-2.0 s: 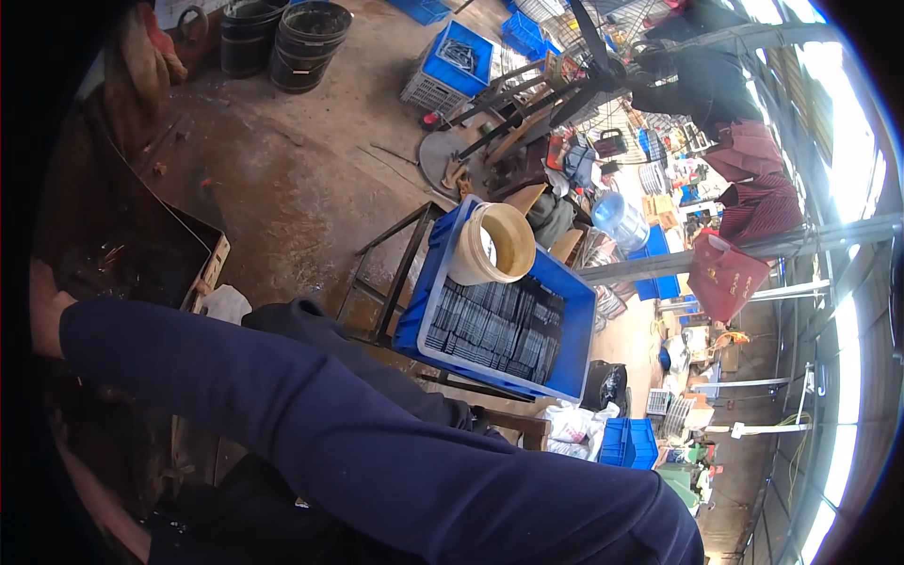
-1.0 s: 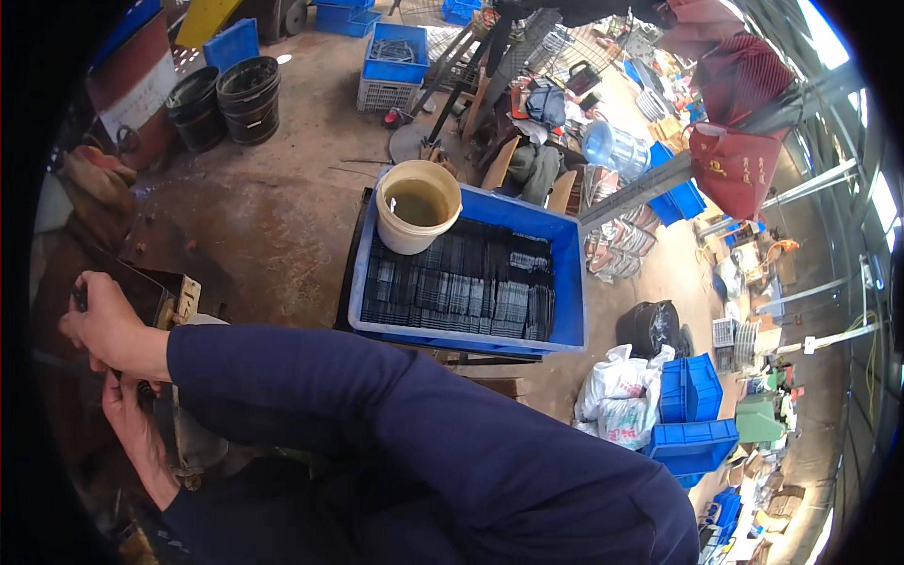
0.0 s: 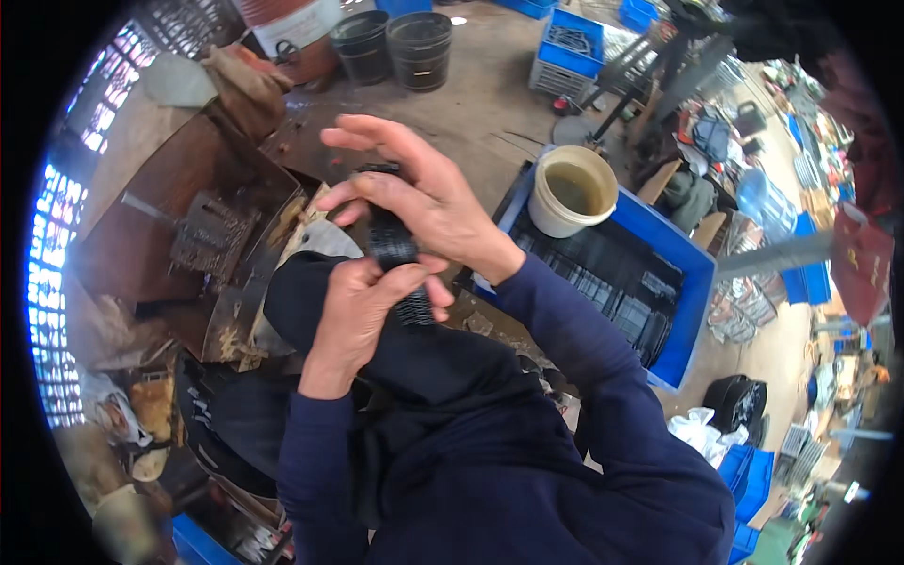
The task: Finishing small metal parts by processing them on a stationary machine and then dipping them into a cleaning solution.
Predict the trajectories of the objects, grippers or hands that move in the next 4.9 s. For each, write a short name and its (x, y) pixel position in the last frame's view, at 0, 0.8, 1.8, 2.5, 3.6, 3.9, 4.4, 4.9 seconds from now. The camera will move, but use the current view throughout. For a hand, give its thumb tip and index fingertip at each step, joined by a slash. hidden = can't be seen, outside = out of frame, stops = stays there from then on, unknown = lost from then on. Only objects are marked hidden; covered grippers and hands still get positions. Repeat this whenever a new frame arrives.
stack of black metal blades: (397, 247) (420, 207) (573, 191) (569, 190) (662, 281) stops
left hand: (413, 264)/(433, 264) (452, 226)/(456, 217) (406, 199)/(404, 194) (410, 204)/(408, 200) (413, 212)/(409, 209) stops
right hand: (361, 185)/(337, 129) (454, 264)/(445, 261) (574, 192)/(586, 195) (582, 193)/(587, 190) (652, 287)/(644, 292) (643, 283)/(637, 291) (635, 283)/(645, 285) (635, 281)/(643, 282)

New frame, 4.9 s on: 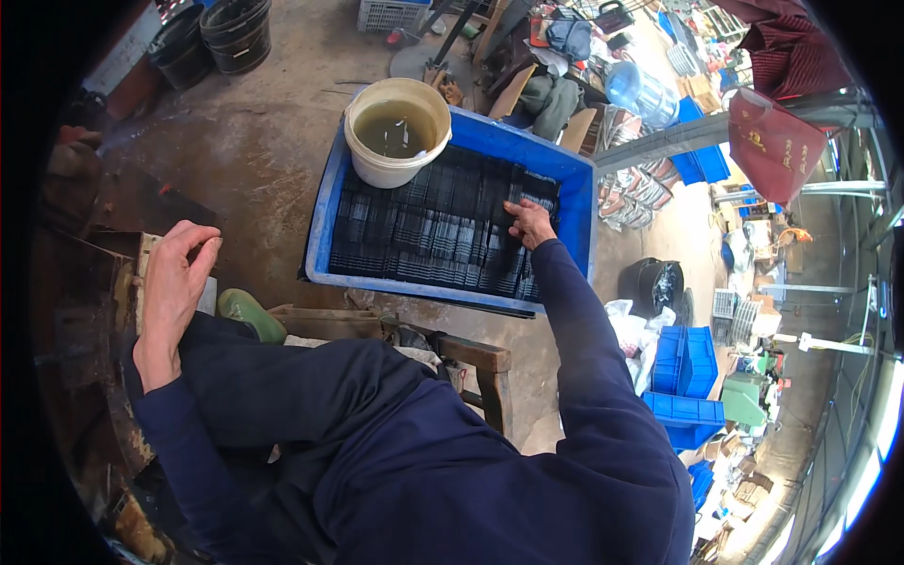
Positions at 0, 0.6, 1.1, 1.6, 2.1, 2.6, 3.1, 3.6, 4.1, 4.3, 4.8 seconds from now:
right hand: (504, 203)/(515, 202) (510, 197)/(518, 194) (498, 131)/(494, 123) unknown

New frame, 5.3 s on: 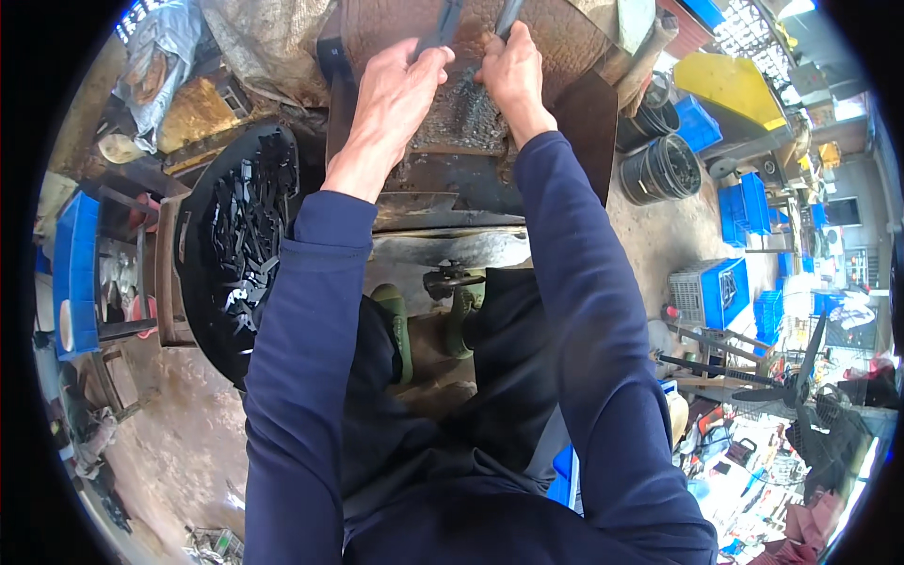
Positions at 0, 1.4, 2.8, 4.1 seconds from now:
rusty hinged metal jig with lever handle: (470, 102) (474, 192) stops
small bunch of black metal blades: (439, 34) (438, 130) (440, 130) (452, 135)
dark metal blade with shiny tip: hidden (494, 142) (526, 176) (534, 199)
left hand: (443, 51)/(440, 57) (422, 133)/(410, 130) (424, 141)/(422, 133) (435, 135)/(434, 123)
right hand: (486, 40)/(499, 43) (529, 170)/(521, 150) (542, 158)/(527, 148) (517, 181)/(510, 174)

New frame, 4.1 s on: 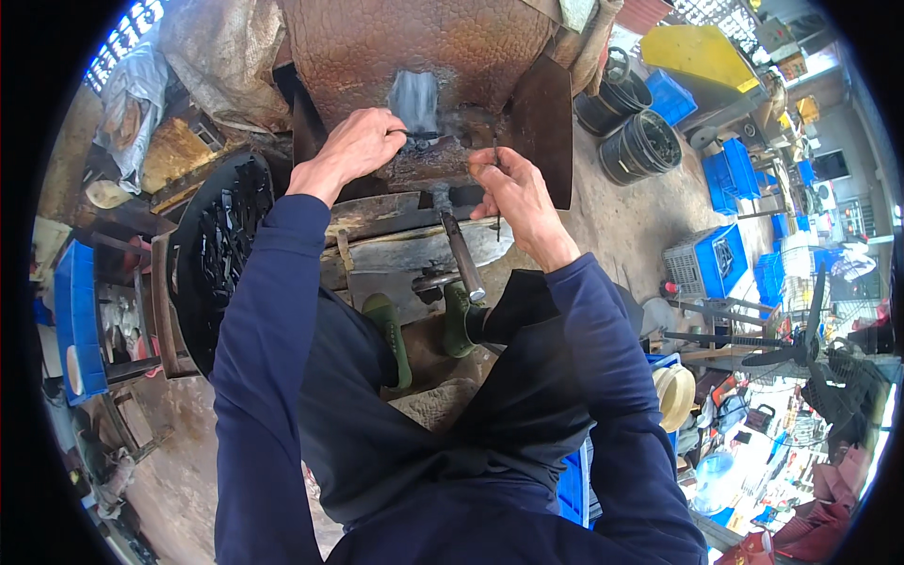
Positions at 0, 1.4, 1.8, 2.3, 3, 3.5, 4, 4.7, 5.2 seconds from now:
rusty hinged metal jig with lever handle: (438, 186) (420, 111) (417, 100) (419, 103) (418, 105) (417, 103) (417, 104) (422, 102) (424, 103)
small bunch of black metal blades: (412, 134) (351, 54) (352, 56) (349, 60) (347, 55) (348, 50) (352, 51) (380, 45) (401, 41)
dark metal blade with shiny tip: (497, 184) (472, 52) (460, 35) stops
left hand: (395, 136)/(395, 125) (346, 65)/(345, 70) (349, 67)/(350, 79) (346, 70)/(345, 87) (342, 66)/(343, 77) stops
right hand: (476, 168)/(471, 162) (437, 54)/(444, 50) (432, 31)/(441, 30) stops

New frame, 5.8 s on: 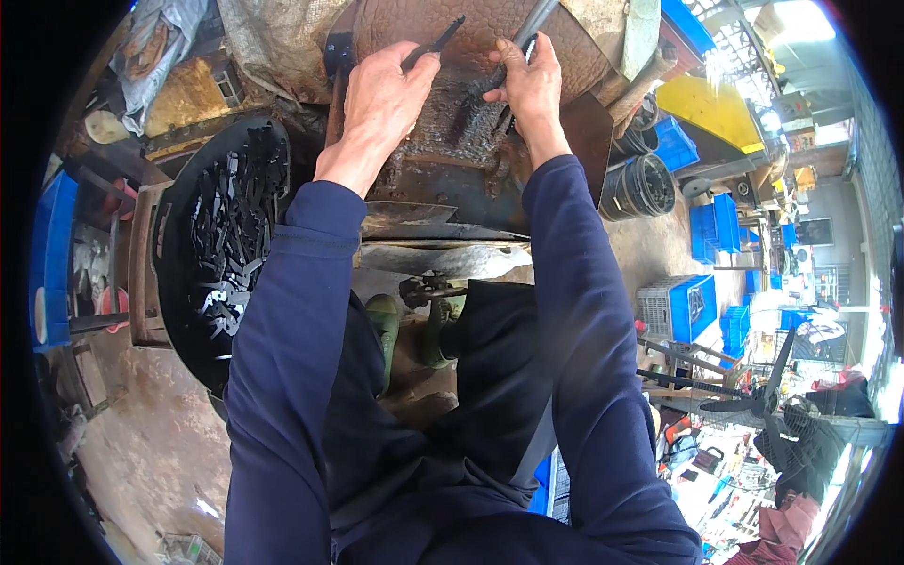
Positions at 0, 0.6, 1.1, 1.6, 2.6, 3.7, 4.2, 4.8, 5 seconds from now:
rusty hinged metal jig with lever handle: (466, 113) (468, 110) (468, 110) (469, 114) (467, 119) (474, 198) stops
small bunch of black metal blades: (436, 42) (441, 43) (437, 46) (444, 48) (434, 41) (458, 114) (488, 102) (444, 136) (446, 142)
dark metal blade with shiny tip: (524, 59) (523, 63) (520, 63) (523, 63) (532, 100) (545, 174) (547, 159) (554, 187) (556, 192)
dark metal blade with shiny tip: hidden hidden hidden hidden hidden hidden (509, 146) (527, 163) (529, 160)
left hand: (434, 59)/(425, 61) (438, 55)/(429, 52) (440, 58)/(434, 64) (447, 55)/(441, 73) (436, 49)/(430, 64) (433, 124)/(425, 123) (483, 120)/(487, 132) (423, 145)/(430, 135) (425, 145)/(437, 137)
right hand: (498, 45)/(509, 38) (499, 45)/(510, 40) (502, 44)/(512, 37) (503, 46)/(514, 37) (507, 82)/(510, 75) (522, 153)/(511, 148) (536, 133)/(521, 130) (554, 147)/(533, 151) (564, 147)/(541, 149)

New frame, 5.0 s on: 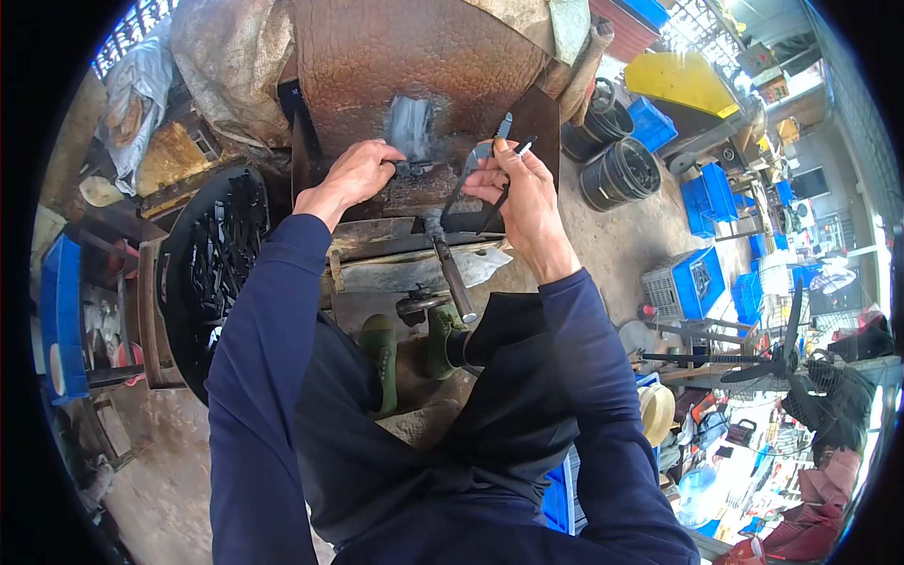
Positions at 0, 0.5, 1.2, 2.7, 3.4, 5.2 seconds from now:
rusty hinged metal jig with lever handle: (429, 209) (429, 209) (431, 203) (422, 127) stops
small bunch of black metal blades: (405, 162) (401, 162) (381, 157) hidden hidden hidden
dark metal blade with shiny tip: (506, 186) (518, 199) (460, 267) (473, 52) stops
dark metal blade with shiny tip: (475, 162) (515, 199) (459, 267) (470, 53) stops
left hand: (387, 169)/(398, 160) (389, 159)/(387, 154) (364, 139)/(353, 140) (215, 230)/(215, 220) (208, 325)/(205, 314) (218, 327)/(217, 327)
right hand: (504, 143)/(484, 149) (519, 157)/(501, 168) (459, 274)/(442, 251) (441, 48)/(450, 49) stops

